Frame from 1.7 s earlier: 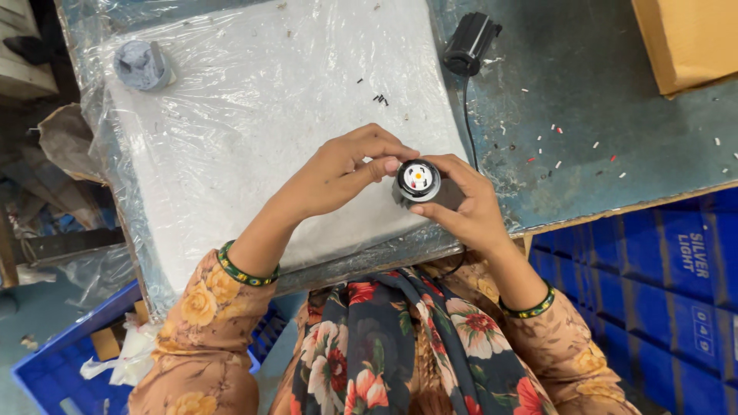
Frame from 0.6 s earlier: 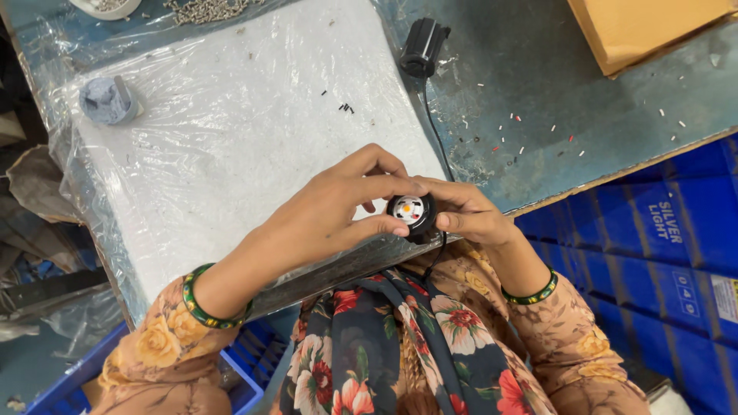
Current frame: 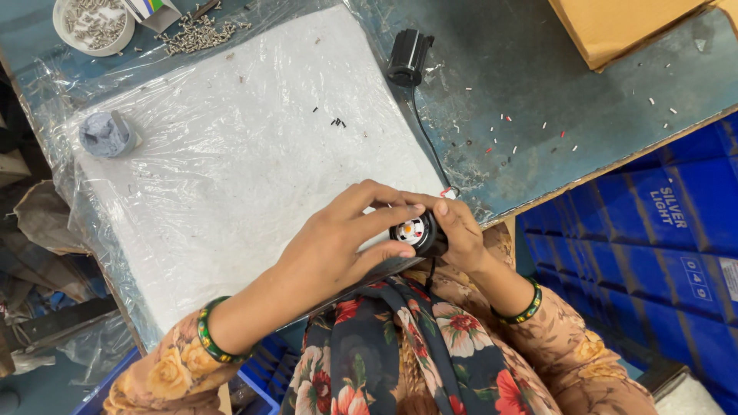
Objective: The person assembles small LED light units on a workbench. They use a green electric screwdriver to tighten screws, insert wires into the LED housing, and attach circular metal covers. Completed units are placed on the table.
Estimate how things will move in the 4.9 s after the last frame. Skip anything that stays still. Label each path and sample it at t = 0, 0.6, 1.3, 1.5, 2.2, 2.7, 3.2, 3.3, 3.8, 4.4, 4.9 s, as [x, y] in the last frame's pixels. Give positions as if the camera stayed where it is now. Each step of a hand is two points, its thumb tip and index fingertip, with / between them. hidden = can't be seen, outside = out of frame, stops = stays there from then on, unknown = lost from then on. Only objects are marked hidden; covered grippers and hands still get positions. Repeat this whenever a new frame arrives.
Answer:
black cylindrical LED housing with white LED holder and cable: [414, 232] [423, 249] [423, 256] [423, 256] [420, 255] [411, 245] [386, 232] [382, 230] [380, 217] stops
left hand: [408, 258]/[420, 211] [413, 282]/[426, 235] [408, 283]/[423, 244] [408, 283]/[426, 241] [411, 286]/[424, 246] [410, 271]/[417, 231] [394, 257]/[384, 215] [390, 252]/[380, 210] [389, 238]/[382, 203] [385, 237]/[378, 198] [382, 234]/[374, 198]
right hand: [441, 204]/[398, 201] [442, 215]/[393, 223] [436, 214]/[396, 225] [433, 214]/[395, 235] [429, 216]/[392, 219] [421, 194]/[385, 160] [413, 178]/[380, 167] [414, 179]/[377, 169] [406, 230]/[414, 201] [385, 234]/[379, 209] [387, 236]/[389, 210]

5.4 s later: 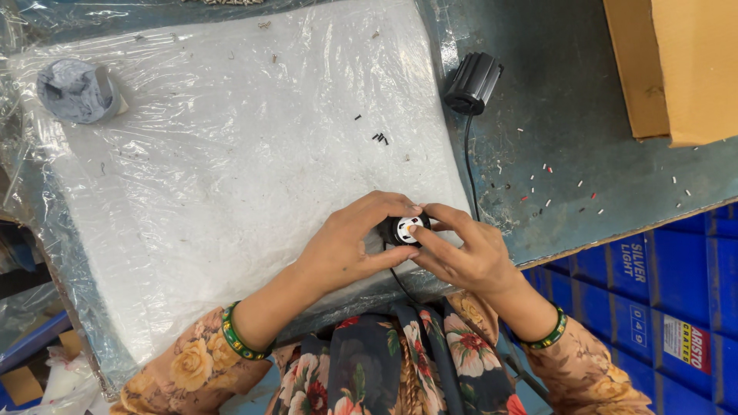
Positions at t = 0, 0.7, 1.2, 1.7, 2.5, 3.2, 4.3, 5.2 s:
right hand: [411, 248]/[415, 226] [403, 256]/[430, 228] [406, 248]/[414, 232] [406, 254]/[432, 227] [410, 250]/[426, 228] [412, 250]/[420, 212] [406, 256]/[414, 218] [408, 257]/[418, 235]

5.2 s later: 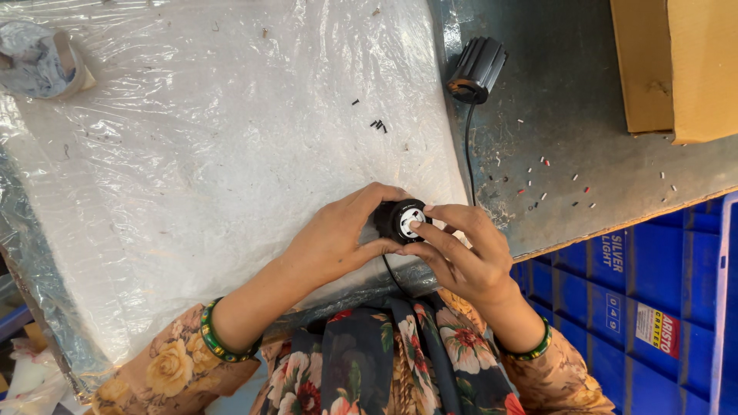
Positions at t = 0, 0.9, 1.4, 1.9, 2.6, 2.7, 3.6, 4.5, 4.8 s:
black cylindrical LED housing with white LED holder and cable: [405, 220] [410, 223] [409, 224] [409, 226] [409, 225] [409, 225] [417, 229] [408, 228] [408, 228]
left hand: [402, 250]/[403, 197] [403, 253]/[402, 198] [402, 255]/[403, 200] [402, 253]/[405, 202] [400, 252]/[405, 203] [401, 252]/[405, 203] [396, 232]/[404, 217] [391, 232]/[389, 207] [391, 231]/[389, 208]
right hand: [405, 246]/[419, 224] [413, 247]/[424, 207] [413, 248]/[423, 207] [409, 245]/[426, 209] [407, 242]/[427, 207] [407, 242]/[427, 207] [408, 248]/[428, 209] [403, 250]/[423, 210] [401, 251]/[422, 211]

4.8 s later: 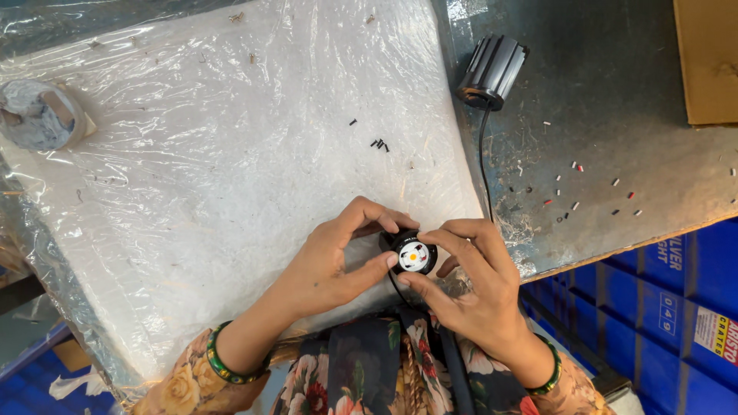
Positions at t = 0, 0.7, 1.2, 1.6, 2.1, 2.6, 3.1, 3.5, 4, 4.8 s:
black cylindrical LED housing with white LED holder and cable: [411, 252] [411, 255] [412, 259] [414, 259] [413, 263] [410, 268] [415, 269] [415, 267] [413, 268] [409, 259]
left hand: [392, 256]/[390, 231] [403, 273]/[401, 238] [414, 285]/[413, 247] [421, 290]/[414, 247] [419, 291]/[422, 247] [414, 295]/[415, 251] [417, 293]/[418, 250] [418, 288]/[415, 247] [418, 294]/[418, 253] [413, 296]/[406, 228]
right hand: [405, 275]/[426, 235] [407, 277]/[424, 236] [405, 283]/[427, 234] [403, 285]/[429, 227] [404, 285]/[430, 233] [405, 293]/[428, 236] [411, 276]/[426, 236] stops

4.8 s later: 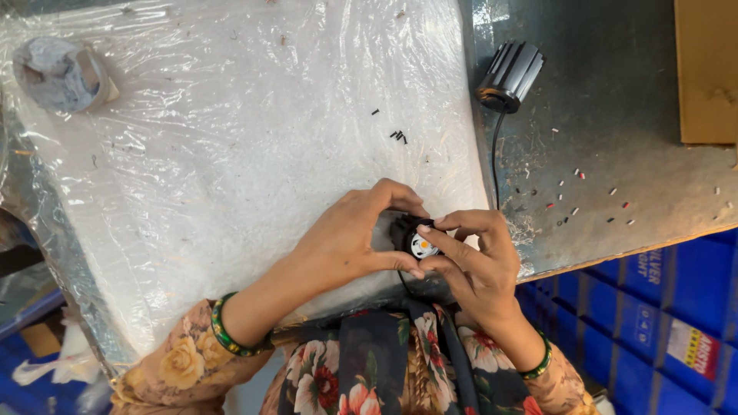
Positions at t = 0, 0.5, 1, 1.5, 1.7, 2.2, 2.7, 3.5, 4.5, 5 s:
left hand: [422, 275]/[416, 210] [407, 272]/[419, 217] [409, 273]/[420, 223] [413, 273]/[420, 224] [415, 272]/[420, 223] [415, 270]/[420, 225] [414, 275]/[420, 229] [412, 272]/[419, 227] [389, 223]/[390, 180] [399, 135]/[392, 133]
right hand: [418, 259]/[427, 227] [412, 265]/[427, 226] [423, 269]/[437, 230] [428, 266]/[437, 233] [428, 266]/[442, 229] [427, 272]/[446, 231] [425, 273]/[441, 238] [421, 271]/[437, 234] [413, 265]/[428, 228] [413, 262]/[426, 220]

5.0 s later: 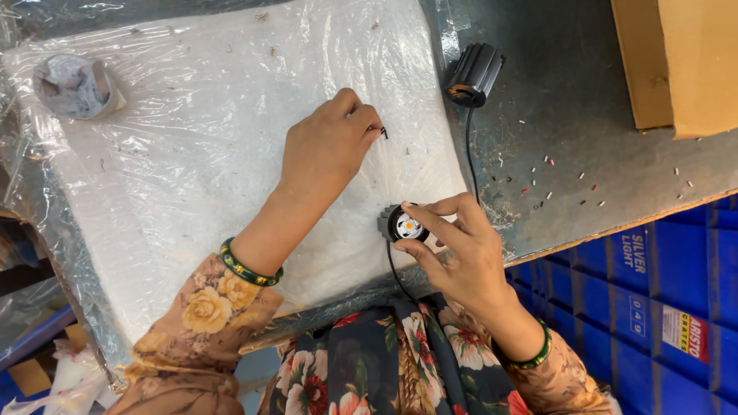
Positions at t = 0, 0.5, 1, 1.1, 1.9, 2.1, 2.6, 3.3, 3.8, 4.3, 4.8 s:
black cylindrical LED housing with white LED holder and cable: [405, 224] [407, 229] [413, 232] stops
small black screw: [378, 130] [383, 169] [371, 207] [372, 214] [391, 223] [393, 225] hidden hidden hidden hidden hidden
left hand: [378, 133]/[371, 131] [379, 170]/[381, 162] [372, 209]/[379, 202] [374, 217]/[380, 207] [400, 225]/[405, 216] [400, 227]/[402, 221] [392, 249]/[402, 234] [413, 251]/[426, 217] stops
right hand: [399, 248]/[407, 204] [399, 250]/[421, 201] [399, 252]/[424, 207] [399, 253]/[425, 207] [404, 253]/[427, 209] [404, 253]/[428, 209] [406, 254]/[428, 209] [409, 260]/[452, 193] [411, 257]/[448, 204] [412, 257]/[421, 232] [414, 258]/[426, 229]

